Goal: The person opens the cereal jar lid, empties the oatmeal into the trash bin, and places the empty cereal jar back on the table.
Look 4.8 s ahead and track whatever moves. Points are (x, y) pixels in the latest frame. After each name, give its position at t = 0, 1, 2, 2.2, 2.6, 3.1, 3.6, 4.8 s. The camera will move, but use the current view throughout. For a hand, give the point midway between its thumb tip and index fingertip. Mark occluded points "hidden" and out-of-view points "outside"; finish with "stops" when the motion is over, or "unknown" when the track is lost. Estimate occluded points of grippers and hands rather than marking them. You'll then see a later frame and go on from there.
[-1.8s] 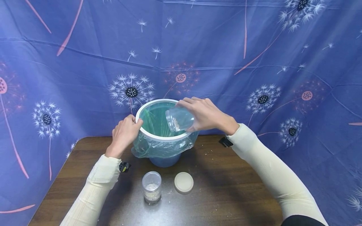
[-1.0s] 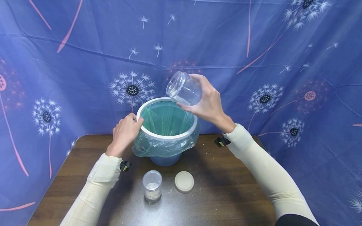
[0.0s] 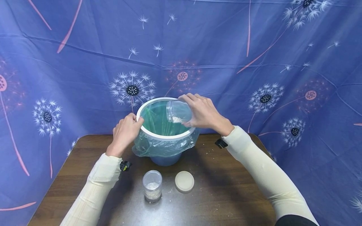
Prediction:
wide clear plastic jar: (180, 112) (176, 112) (183, 93) (174, 113) stops
right hand: (184, 112) (179, 112) (184, 96) (178, 111) (179, 115) stops

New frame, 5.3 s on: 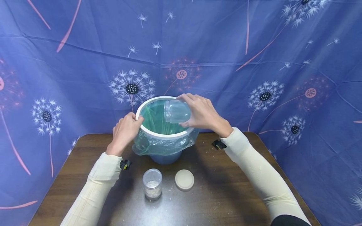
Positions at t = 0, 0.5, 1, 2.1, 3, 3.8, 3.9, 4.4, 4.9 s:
wide clear plastic jar: (178, 111) (183, 105) (186, 109) (194, 115) (199, 126) (204, 140) (204, 143) (205, 152) (207, 162)
right hand: (181, 112) (185, 107) (189, 110) (195, 116) (198, 128) (201, 143) (201, 144) (202, 153) (205, 162)

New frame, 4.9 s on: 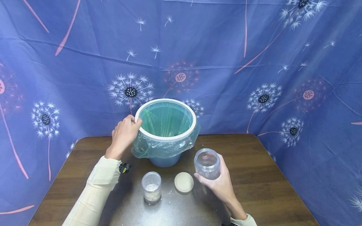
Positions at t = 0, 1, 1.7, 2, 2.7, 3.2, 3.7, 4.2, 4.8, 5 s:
wide clear plastic jar: (208, 165) (214, 175) stops
right hand: (205, 165) (213, 174) (215, 173) (216, 173) (217, 174) (223, 168) (202, 171) (161, 190) (147, 192) (146, 192)

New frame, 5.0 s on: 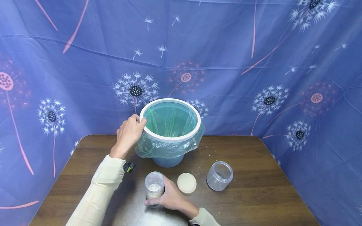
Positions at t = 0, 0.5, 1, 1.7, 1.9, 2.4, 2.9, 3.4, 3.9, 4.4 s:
narrow clear lidded jar of oatmeal: (155, 187) (154, 187) (154, 186) (156, 187) (157, 186) (159, 187) (162, 184) (164, 181) (164, 181) (162, 184)
left hand: (144, 122) (144, 122) (144, 122) (144, 122) (144, 122) (144, 121) (142, 118) (135, 132) (146, 162) (161, 175)
right hand: (149, 192) (149, 194) (149, 194) (151, 195) (152, 193) (154, 196) (159, 194) stops

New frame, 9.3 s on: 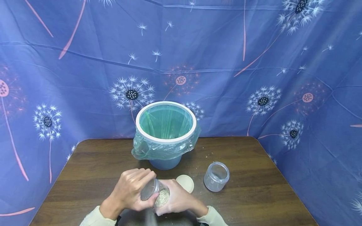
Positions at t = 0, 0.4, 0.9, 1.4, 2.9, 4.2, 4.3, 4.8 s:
narrow clear lidded jar of oatmeal: (156, 193) (155, 193) (155, 190) (155, 187) (155, 184) (153, 197) stops
left hand: (158, 188) (156, 188) (156, 184) (155, 180) (157, 179) (156, 191) stops
right hand: (155, 206) (154, 205) (154, 201) (153, 197) (156, 195) (151, 209) stops

